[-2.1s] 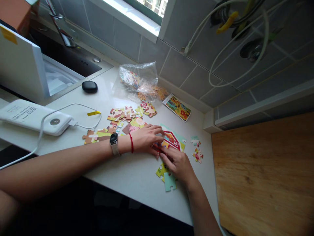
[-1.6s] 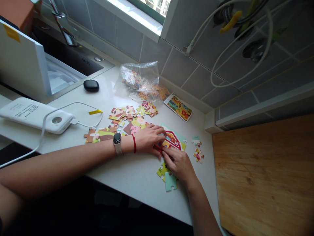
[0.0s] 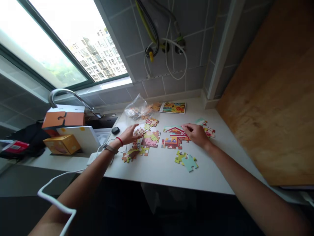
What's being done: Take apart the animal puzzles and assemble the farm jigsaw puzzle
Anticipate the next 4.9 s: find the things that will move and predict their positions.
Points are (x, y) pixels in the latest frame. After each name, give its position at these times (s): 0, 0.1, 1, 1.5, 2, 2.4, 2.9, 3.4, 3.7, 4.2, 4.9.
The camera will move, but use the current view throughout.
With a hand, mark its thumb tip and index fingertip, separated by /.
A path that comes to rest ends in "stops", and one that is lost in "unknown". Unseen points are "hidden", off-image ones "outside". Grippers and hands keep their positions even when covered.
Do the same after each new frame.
green puzzle piece with red detail: (144, 151) (144, 151) (144, 151) (144, 151) (144, 151) (144, 151) (144, 152) (145, 154) (150, 155) (175, 130) (180, 131)
pale blue puzzle edge piece with white detail: (201, 122) (201, 122) (201, 122) (201, 122) (201, 122) (201, 122) (201, 122) (201, 122) (203, 120) (202, 121) (184, 124)
left hand: (142, 136)/(140, 126) (141, 142)/(140, 127) (139, 138)/(140, 129) (144, 139)/(145, 129) (145, 148)/(155, 132) (139, 156)/(144, 145) (139, 155)/(143, 147) (141, 156)/(143, 149) (147, 153)/(145, 149) (176, 127)/(171, 128) (180, 128)/(179, 129)
right hand: (183, 127)/(180, 128) (183, 127)/(180, 128) (183, 127)/(180, 129) (183, 127)/(180, 129) (182, 128)/(180, 129) (182, 128)/(180, 130) (182, 128)/(180, 129) (182, 128)/(179, 130) (199, 120)/(200, 115) (199, 121)/(201, 115) (181, 123)/(184, 124)

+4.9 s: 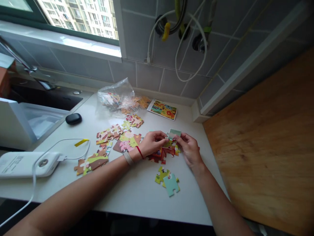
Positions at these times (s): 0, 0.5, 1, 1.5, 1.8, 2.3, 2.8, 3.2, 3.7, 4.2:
green puzzle piece with red detail: (169, 143) (170, 144) (171, 144) (169, 147) (169, 146) (170, 146) (184, 145) (186, 149) (185, 152) (185, 152)
pale blue puzzle edge piece with white detail: (174, 134) (172, 135) (172, 135) (169, 138) (169, 138) (170, 136) (184, 134) (186, 139) (184, 142) (184, 143)
left hand: (171, 141)/(167, 140) (170, 142)/(164, 144) (170, 143)/(164, 146) (171, 145)/(167, 146) (171, 145)/(167, 146) (170, 143)/(166, 144) (166, 139)/(167, 130) (166, 140)/(168, 132) (166, 140)/(169, 135) (166, 140)/(169, 138)
right hand: (174, 136)/(175, 136) (172, 136)/(173, 135) (173, 137)/(173, 134) (170, 139)/(170, 137) (170, 139)/(170, 137) (171, 141)/(171, 136) (183, 137)/(187, 129) (185, 141)/(188, 135) (185, 143)/(187, 138) (184, 144)/(186, 139)

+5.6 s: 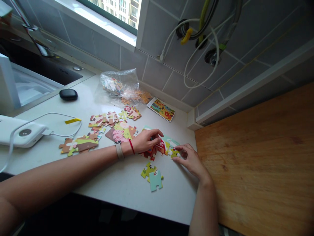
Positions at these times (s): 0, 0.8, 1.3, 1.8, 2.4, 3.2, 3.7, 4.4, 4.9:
red barn puzzle section: (159, 144) (159, 144) (159, 144) (160, 146) (158, 139) (158, 138) (158, 138) (154, 134) (154, 132)
green puzzle piece with red detail: (174, 153) (173, 152) (173, 152) (173, 152) (171, 152) (171, 155) (171, 155) (177, 150) (177, 146)
pale blue puzzle edge piece with white detail: (175, 145) (174, 144) (174, 144) (175, 145) (174, 143) (176, 146) (175, 147) (179, 144) (179, 140)
left hand: (160, 138)/(162, 138) (160, 138)/(162, 137) (160, 137)/(163, 136) (162, 143)/(164, 143) (160, 158)/(164, 160) (161, 152)/(163, 155) (162, 151)/(164, 154) (156, 144)/(161, 147) (154, 142)/(159, 145)
right hand: (173, 156)/(174, 148) (172, 156)/(172, 148) (172, 157)/(173, 149) (172, 157)/(174, 151) (172, 145)/(175, 139) (178, 143)/(178, 142) (169, 162)/(171, 142) (175, 151)/(173, 143) (179, 145)/(174, 139)

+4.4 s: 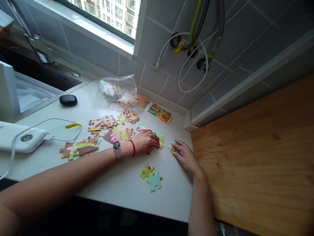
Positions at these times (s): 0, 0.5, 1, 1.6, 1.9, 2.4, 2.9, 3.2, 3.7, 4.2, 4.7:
right hand: (173, 151)/(171, 144) (176, 145)/(171, 141) (178, 144)/(172, 139) (177, 141)/(174, 137) (177, 140)/(174, 137) (177, 140)/(175, 136) (176, 140)/(174, 137) (177, 140)/(175, 137) (178, 141)/(175, 139) (176, 140)/(174, 139) (168, 144)/(168, 137)

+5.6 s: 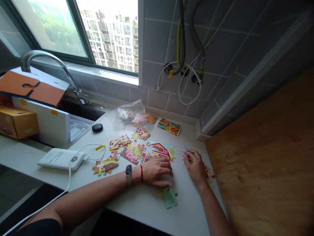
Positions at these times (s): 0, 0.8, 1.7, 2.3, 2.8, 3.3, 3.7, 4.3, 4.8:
mint green puzzle piece: (170, 197) (171, 191) (174, 182) (173, 173) (172, 173) (173, 190) stops
yellow-green puzzle piece: (161, 190) hidden (164, 180) (162, 181) (162, 181) (164, 179) (165, 174) stops
left hand: (173, 188)/(176, 179) (173, 195)/(176, 185) (164, 177)/(167, 178) (159, 167)/(170, 169) (164, 193)/(170, 173) (166, 189)/(170, 180) (167, 180)/(169, 176) (163, 158)/(167, 157) (163, 157)/(167, 157)
right hand: (185, 154)/(183, 152) (182, 154)/(180, 152) (175, 190)/(175, 180) (177, 183)/(175, 173) (177, 175)/(174, 170) (175, 174)/(175, 175) (169, 181)/(167, 169) (166, 185)/(167, 174) (166, 185)/(166, 171)

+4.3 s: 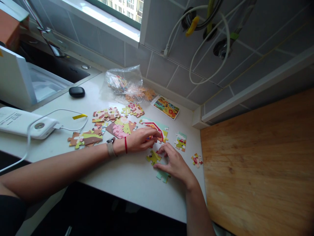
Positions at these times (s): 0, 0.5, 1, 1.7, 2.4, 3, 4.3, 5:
yellow-green puzzle piece: (154, 157) (155, 156) (156, 158) (158, 157) (157, 160) (160, 156) (170, 141) (169, 140)
left hand: (156, 139)/(161, 140) (157, 139)/(161, 139) (156, 140)/(161, 140) (157, 139)/(161, 140) (158, 140)/(161, 142) (156, 165)/(160, 149) (155, 144)/(160, 144) (156, 145)/(160, 145)
right hand: (155, 166)/(157, 156) (154, 166)/(157, 153) (157, 160)/(161, 156) (164, 154)/(163, 155) (163, 158)/(161, 158) (164, 162)/(166, 163) (174, 138)/(173, 137) (173, 137)/(172, 136)

